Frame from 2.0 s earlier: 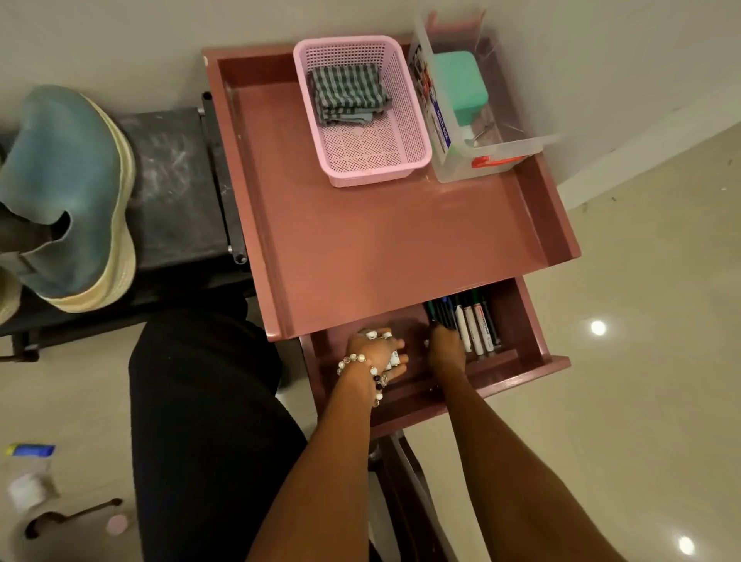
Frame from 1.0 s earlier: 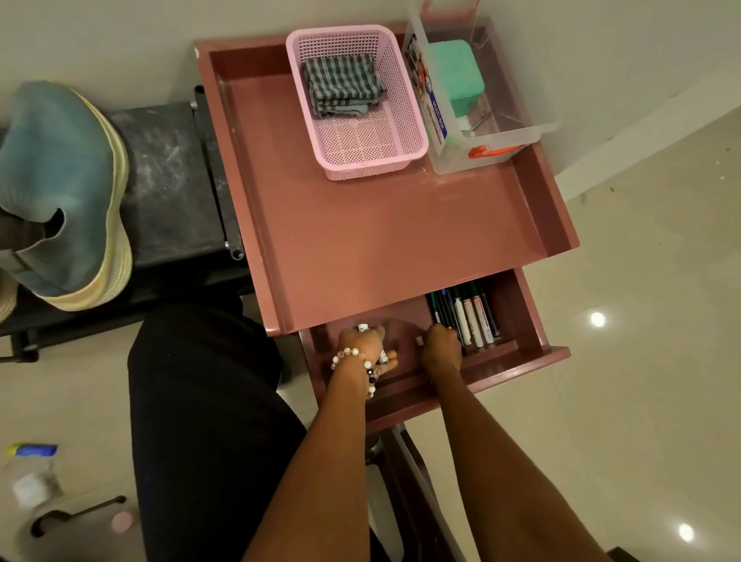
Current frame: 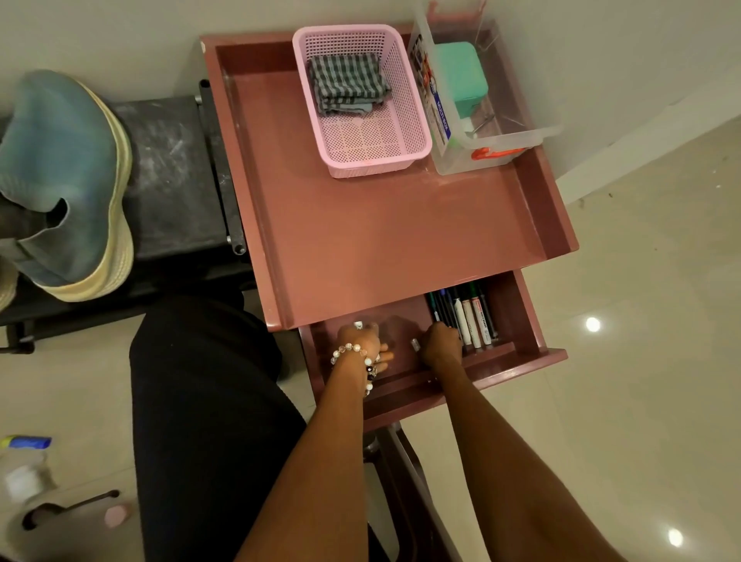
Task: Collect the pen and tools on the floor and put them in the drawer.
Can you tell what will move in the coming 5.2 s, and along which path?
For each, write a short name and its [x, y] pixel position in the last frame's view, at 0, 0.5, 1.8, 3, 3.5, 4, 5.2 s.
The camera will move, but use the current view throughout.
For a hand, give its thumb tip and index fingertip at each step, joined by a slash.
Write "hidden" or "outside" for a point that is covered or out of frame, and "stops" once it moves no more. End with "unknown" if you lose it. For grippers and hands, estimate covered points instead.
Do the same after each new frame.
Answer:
blue glue stick with yellow cap: [27, 442] [27, 442] [27, 442] [27, 442] [27, 442] [18, 437] outside
clear packet with white contents: [24, 482] [24, 482] [24, 482] [24, 482] [24, 482] [21, 483] [14, 544]
bunch of small white batteries: [361, 331] [374, 339] [407, 354] hidden hidden hidden hidden
left hand: [372, 326]/[379, 330] [391, 334]/[389, 349] [362, 339]/[372, 343] outside outside outside outside
right hand: [421, 341]/[428, 344] [386, 364]/[387, 348] [412, 344]/[415, 337] outside [26, 493]/[32, 490] [13, 449]/[16, 436] [53, 520]/[59, 501]

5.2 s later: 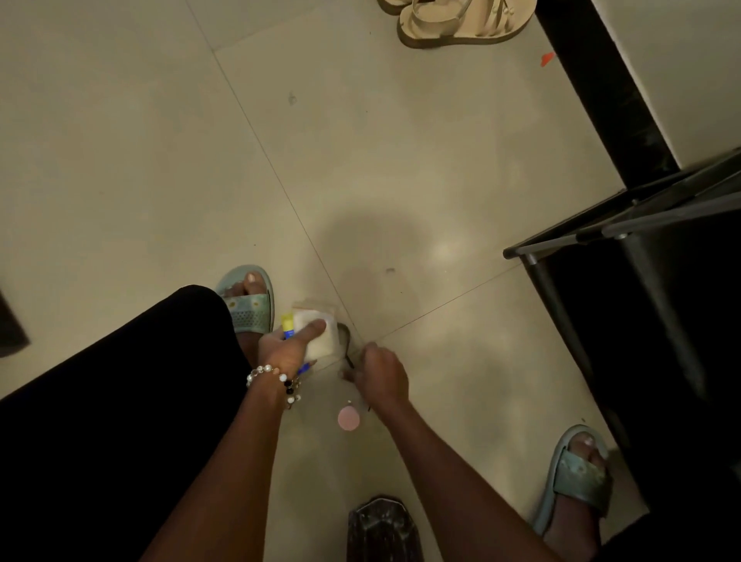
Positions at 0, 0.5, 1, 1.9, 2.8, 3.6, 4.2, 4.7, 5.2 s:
blue glue stick with yellow cap: [294, 343] [315, 356] [289, 365] hidden outside outside outside outside outside
clear packet with white contents: [317, 333] [335, 346] [308, 354] outside outside outside outside outside outside
black hook tool: [350, 362] [353, 367] [322, 372] hidden hidden hidden hidden hidden hidden
small round pink container: [348, 418] [348, 418] [469, 504] hidden outside outside stops
left hand: [324, 322]/[314, 331] [338, 341]/[338, 337] [313, 343]/[303, 347] unknown
right hand: [348, 369]/[364, 360] [359, 359]/[355, 347] [347, 423]/[347, 403] unknown

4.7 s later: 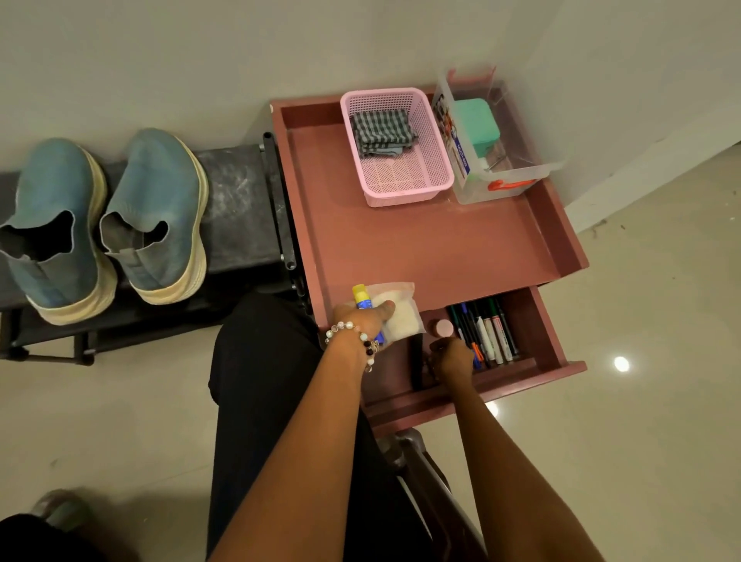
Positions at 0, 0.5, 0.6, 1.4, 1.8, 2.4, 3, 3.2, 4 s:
blue glue stick with yellow cap: [368, 314] [385, 326] [372, 310] [359, 303] [370, 324] [411, 361] [373, 382] [373, 382] hidden
clear packet with white contents: [397, 314] [412, 335] [415, 340] [399, 358] [398, 366] [398, 366] [398, 366] [398, 366] hidden
reddish-brown drawer: [460, 357] [460, 357] [460, 357] [460, 357] [460, 357] [460, 357] [460, 357] [453, 366] [440, 320]
left hand: [395, 303]/[378, 313] [410, 320]/[398, 326] [396, 307]/[389, 316] [379, 299]/[380, 305] [383, 309]/[384, 317] [368, 308]/[370, 320] [368, 309]/[373, 307] [403, 337]/[404, 316] [366, 318]/[372, 266]
right hand: [438, 355]/[435, 352] [421, 353]/[423, 327] [424, 360]/[423, 342] [406, 367]/[413, 362] [429, 346]/[431, 347] [399, 366]/[409, 360] [399, 354]/[401, 359] [498, 364]/[499, 363] [484, 277]/[458, 288]

